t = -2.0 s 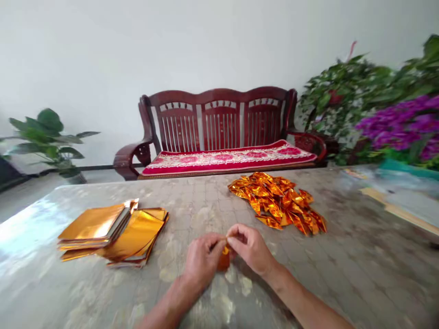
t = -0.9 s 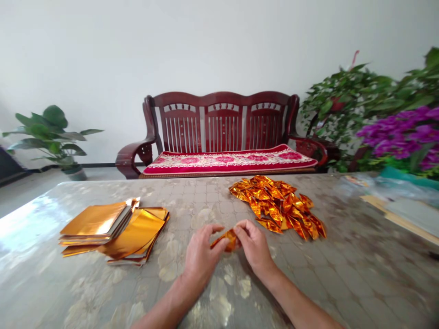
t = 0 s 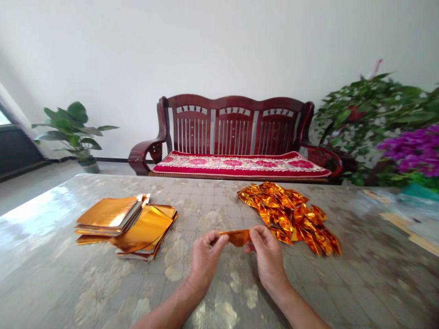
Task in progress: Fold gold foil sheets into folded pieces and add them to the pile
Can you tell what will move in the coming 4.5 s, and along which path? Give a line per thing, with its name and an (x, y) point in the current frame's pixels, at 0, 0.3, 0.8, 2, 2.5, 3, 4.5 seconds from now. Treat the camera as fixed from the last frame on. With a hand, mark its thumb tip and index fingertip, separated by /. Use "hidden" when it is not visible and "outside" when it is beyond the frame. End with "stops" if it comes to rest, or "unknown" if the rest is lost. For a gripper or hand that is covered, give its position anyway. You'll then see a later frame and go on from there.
gold foil paper piece: (237, 238) (234, 238) (234, 239) (233, 242) (229, 240) (233, 242) (230, 247)
left hand: (226, 235)/(229, 242) (223, 231)/(220, 244) (215, 224)/(218, 229) (226, 233)/(222, 230) (220, 235)/(214, 239) (221, 242)/(221, 242) (221, 244)/(225, 244)
right hand: (251, 228)/(251, 233) (242, 232)/(243, 233) (242, 233)/(243, 236) (241, 234)/(242, 237) (239, 239)/(239, 242) (242, 236)/(240, 240) (244, 246)/(232, 243)

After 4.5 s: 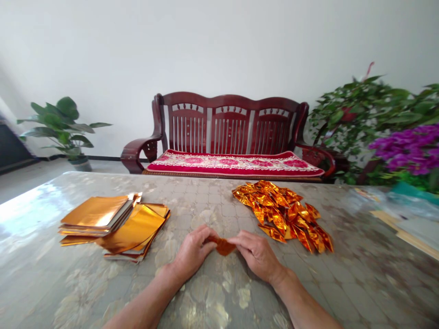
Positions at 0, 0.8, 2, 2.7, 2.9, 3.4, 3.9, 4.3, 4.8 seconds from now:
left hand: (214, 243)/(218, 243) (215, 245)/(218, 244) (218, 245)/(223, 248) (221, 247)/(225, 251) (222, 247)/(225, 252) (223, 247)/(225, 253) (223, 247)/(225, 253) (224, 248)/(226, 254) (221, 243)/(224, 248)
right hand: (237, 244)/(225, 242) (240, 239)/(230, 241) (233, 246)/(226, 247) (231, 247)/(225, 248) (230, 249)/(225, 253) (229, 248)/(226, 254) (231, 246)/(224, 250) (231, 247)/(226, 253) (231, 244)/(225, 247)

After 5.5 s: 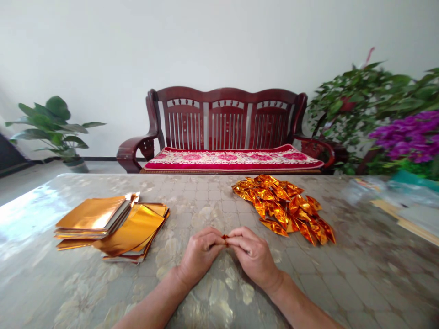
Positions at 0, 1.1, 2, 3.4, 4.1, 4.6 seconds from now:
left hand: (224, 243)/(227, 248) (221, 239)/(224, 242) (219, 238)/(222, 240) (221, 241)/(225, 246) stops
right hand: (232, 242)/(223, 242) (233, 239)/(226, 240) (236, 238)/(231, 232) (235, 242)/(229, 245) (234, 243)/(228, 248) (235, 242)/(227, 245)

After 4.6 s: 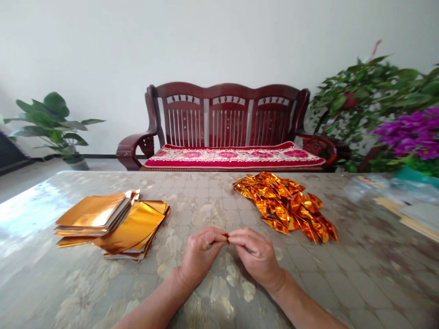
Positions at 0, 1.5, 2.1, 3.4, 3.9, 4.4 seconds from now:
left hand: (224, 240)/(229, 244) (219, 232)/(231, 235) (219, 243)/(231, 232) (220, 237)/(225, 240) (226, 243)/(231, 244) (224, 242)/(229, 246)
right hand: (237, 240)/(228, 243) (237, 233)/(229, 233) (241, 230)/(235, 231) (237, 238)/(230, 238) (239, 239)/(233, 242) (236, 240)/(229, 244)

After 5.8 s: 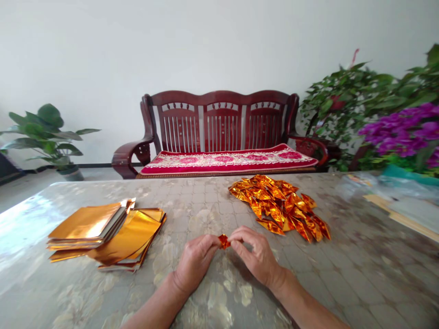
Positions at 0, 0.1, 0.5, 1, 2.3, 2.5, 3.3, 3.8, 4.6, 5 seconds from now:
gold foil paper piece: (224, 241) (226, 244) (228, 247) (228, 248) (225, 251) (225, 251) (226, 253) (225, 248) (223, 244) (224, 242)
left hand: (218, 244)/(221, 247) (219, 246)/(222, 250) (222, 249)/(225, 252) (222, 251)/(225, 255) (219, 245)/(226, 248) (220, 245)/(224, 250) (220, 246)/(223, 253) (217, 247)/(220, 253) (216, 236)/(220, 238) (210, 241)/(219, 233)

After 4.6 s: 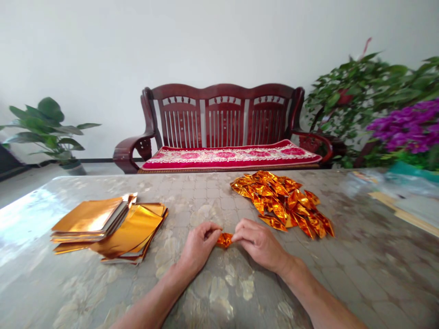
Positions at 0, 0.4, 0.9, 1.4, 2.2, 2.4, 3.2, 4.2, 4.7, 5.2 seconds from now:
gold foil paper piece: (225, 239) (225, 238) (225, 240) (225, 240) (224, 241) (225, 245) (225, 254) (223, 237) stops
left hand: (218, 231)/(222, 233) (212, 236)/(221, 229) (215, 241)/(220, 242) (218, 244)/(224, 245) (217, 245)/(220, 250) (220, 250)/(221, 258) (220, 254)/(221, 266) (215, 238)/(218, 243) (217, 239)/(220, 244) (217, 238)/(223, 242)
right hand: (238, 237)/(232, 243) (241, 235)/(234, 239) (237, 238)/(232, 243) (234, 241)/(228, 241) (230, 244)/(224, 245) (231, 245)/(224, 246) (231, 252)/(226, 261) (235, 235)/(229, 240) stops

